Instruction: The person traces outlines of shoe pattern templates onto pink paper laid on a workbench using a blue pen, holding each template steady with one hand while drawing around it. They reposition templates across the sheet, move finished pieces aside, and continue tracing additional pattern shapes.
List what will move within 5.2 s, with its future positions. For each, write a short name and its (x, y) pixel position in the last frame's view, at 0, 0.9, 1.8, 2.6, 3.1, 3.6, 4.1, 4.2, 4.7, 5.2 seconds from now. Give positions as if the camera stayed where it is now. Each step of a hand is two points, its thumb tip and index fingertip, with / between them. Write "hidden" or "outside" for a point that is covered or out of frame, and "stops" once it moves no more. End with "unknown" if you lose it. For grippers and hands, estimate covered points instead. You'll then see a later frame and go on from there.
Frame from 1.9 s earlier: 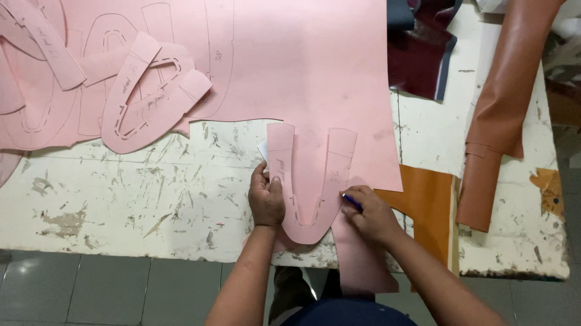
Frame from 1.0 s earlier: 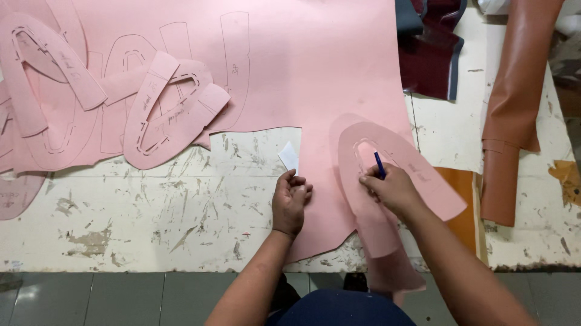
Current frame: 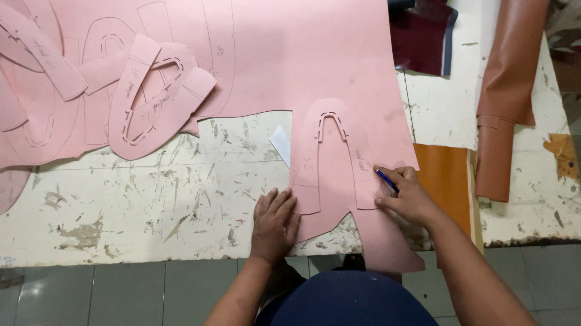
blue pen: (388, 180) (390, 178) (387, 179) (387, 179) (386, 179) (394, 158) (296, 138) (289, 142) (282, 132) (297, 91)
left hand: (297, 215)/(294, 197) (294, 212)/(295, 199) (293, 213)/(295, 201) (297, 209)/(299, 200) (308, 177)/(323, 146) (312, 178)/(309, 142) (318, 179)/(319, 164) (321, 179)/(322, 165) (321, 180)/(322, 158) (311, 174)/(345, 142)
right hand: (377, 203)/(378, 167) (385, 187)/(379, 168) (377, 193)/(376, 167) (377, 194)/(378, 167) (377, 194)/(376, 167) (391, 149)/(383, 150) (291, 141)/(295, 144) (283, 144)/(289, 147) (277, 134)/(289, 135) (292, 94)/(299, 96)

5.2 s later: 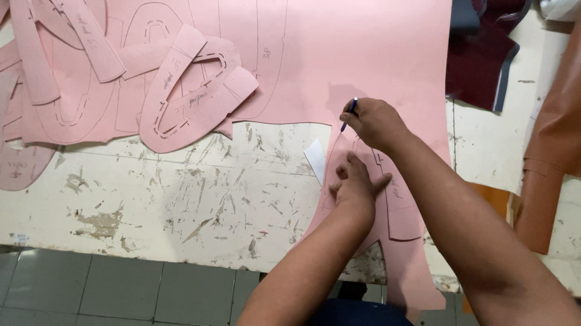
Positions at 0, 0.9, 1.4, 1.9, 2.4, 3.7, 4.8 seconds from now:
blue pen: (349, 114) (407, 118) (431, 148) (455, 224) (464, 249) (427, 264) (412, 192)
left hand: (347, 200)/(387, 172) (354, 201)/(391, 176) (409, 223)/(398, 177) (412, 225)/(399, 179) (414, 227)/(402, 180) (414, 227)/(401, 179) (372, 188)/(387, 172)
right hand: (343, 116)/(349, 118) (400, 117)/(401, 120) (425, 147)/(422, 149) (450, 222)/(449, 218) (458, 249)/(455, 245) (420, 265)/(421, 257) (411, 191)/(411, 189)

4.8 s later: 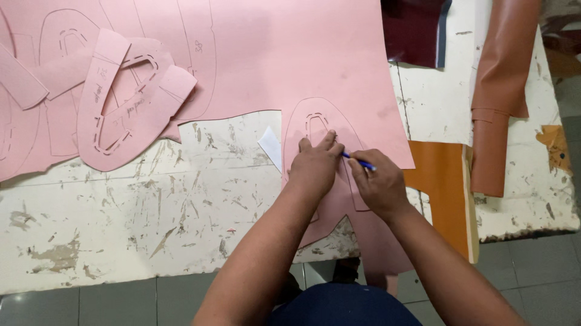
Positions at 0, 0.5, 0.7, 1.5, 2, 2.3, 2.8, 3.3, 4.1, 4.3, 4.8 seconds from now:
blue pen: (359, 161) (372, 160) (372, 159) (356, 140) (352, 135) (356, 132) (352, 136) (333, 124) (323, 115) (325, 128) (327, 134)
left hand: (325, 164)/(339, 145) (303, 170)/(304, 144) (296, 171)/(299, 150) (295, 164)/(300, 147) (294, 164)/(300, 146) (293, 164)/(300, 145) (292, 163)/(298, 143) (291, 165)/(294, 133) (289, 162)/(293, 131) (288, 163)/(293, 133) (288, 186)/(294, 134)
right hand: (357, 161)/(358, 159) (364, 165)/(357, 165) (363, 153)/(353, 158) (340, 149)/(343, 144) (336, 140)/(337, 136) (337, 138)/(336, 137) (334, 141)/(334, 139) (320, 127)/(321, 123) (308, 124)/(309, 121) (310, 135)/(311, 132) (311, 142)/(312, 139)

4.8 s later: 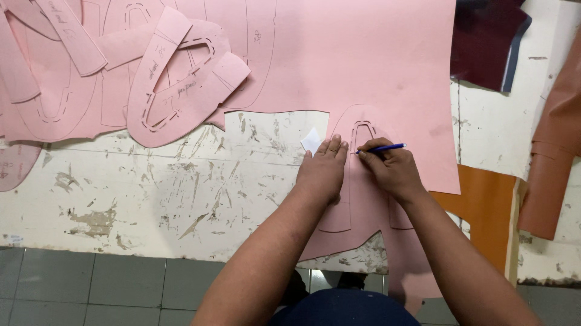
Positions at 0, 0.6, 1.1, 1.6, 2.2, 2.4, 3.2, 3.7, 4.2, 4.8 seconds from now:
blue pen: (380, 149) (376, 173) (379, 233) (374, 248) (349, 256) (349, 254) (320, 206) (315, 195) (324, 152) (440, 181)
left hand: (329, 194)/(344, 142) (333, 213)/(344, 143) (338, 219)/(344, 144) (338, 219)/(344, 144) (336, 213)/(344, 145) (333, 208)/(343, 153) (367, 242)/(367, 213) (366, 235)/(369, 209) (354, 198)/(348, 191) (342, 182)/(347, 167)
right hand: (362, 154)/(364, 150) (358, 178)/(358, 173) (361, 237)/(359, 229) (353, 246)/(355, 236) (331, 249)/(328, 240) (333, 249)/(330, 238) (316, 223)/(319, 218) (313, 208)/(319, 206) (319, 161)/(322, 158) (428, 176)/(425, 178)

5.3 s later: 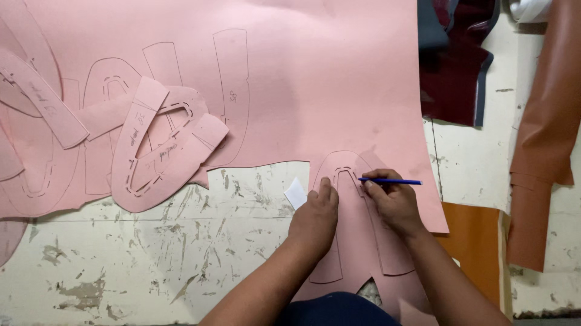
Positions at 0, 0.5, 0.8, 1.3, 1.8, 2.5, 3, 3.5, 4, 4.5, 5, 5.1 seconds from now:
blue pen: (390, 181) (381, 175) (382, 173) (370, 186) (390, 185) (381, 193) (381, 188) (374, 174) (370, 159) (370, 161) (358, 167) (358, 161)
left hand: (319, 223)/(327, 188) (326, 216)/(354, 179) (327, 219)/(354, 180) (326, 223)/(351, 178) (328, 219)/(353, 182) (328, 219)/(354, 182) (325, 217)/(347, 180) (320, 218)/(328, 175) (318, 221)/(327, 179) stops
right hand: (369, 184)/(367, 177) (360, 177)/(360, 170) (362, 176)/(361, 172) (355, 181)/(355, 172) (370, 188)/(369, 184) (364, 194)/(366, 187) (363, 190)/(365, 184) (354, 173)/(356, 167) (351, 165)/(350, 164) (350, 167)/(350, 165) (341, 171)/(341, 166) (342, 169)/(342, 166)

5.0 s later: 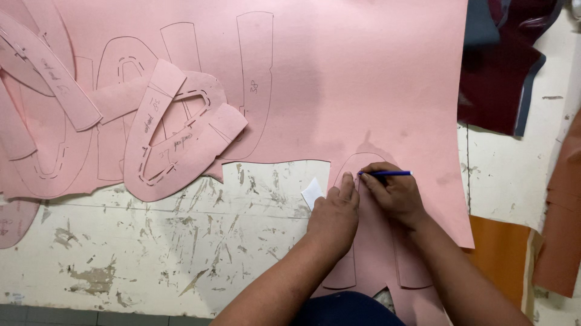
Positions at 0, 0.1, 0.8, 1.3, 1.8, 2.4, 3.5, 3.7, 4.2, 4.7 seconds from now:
blue pen: (385, 173) (385, 166) (390, 165) (378, 180) (379, 169) (369, 185) (440, 190) (431, 202) (417, 205) (440, 194)
left hand: (339, 223)/(349, 186) (338, 224)/(349, 185) (335, 219)/(344, 191) (333, 222)/(345, 191) (331, 239)/(345, 189) (335, 246)/(344, 191) (334, 224)/(350, 187) (339, 222)/(358, 187) (337, 219)/(359, 186) (348, 226)/(367, 203)
right hand: (365, 175)/(366, 170) (366, 173)/(367, 170) (368, 175)/(370, 171) (361, 187)/(363, 181) (359, 182)/(363, 177) (357, 197)/(361, 190) (410, 190)/(409, 186) (405, 201)/(404, 196) (394, 203)/(396, 199) (414, 195)/(411, 192)

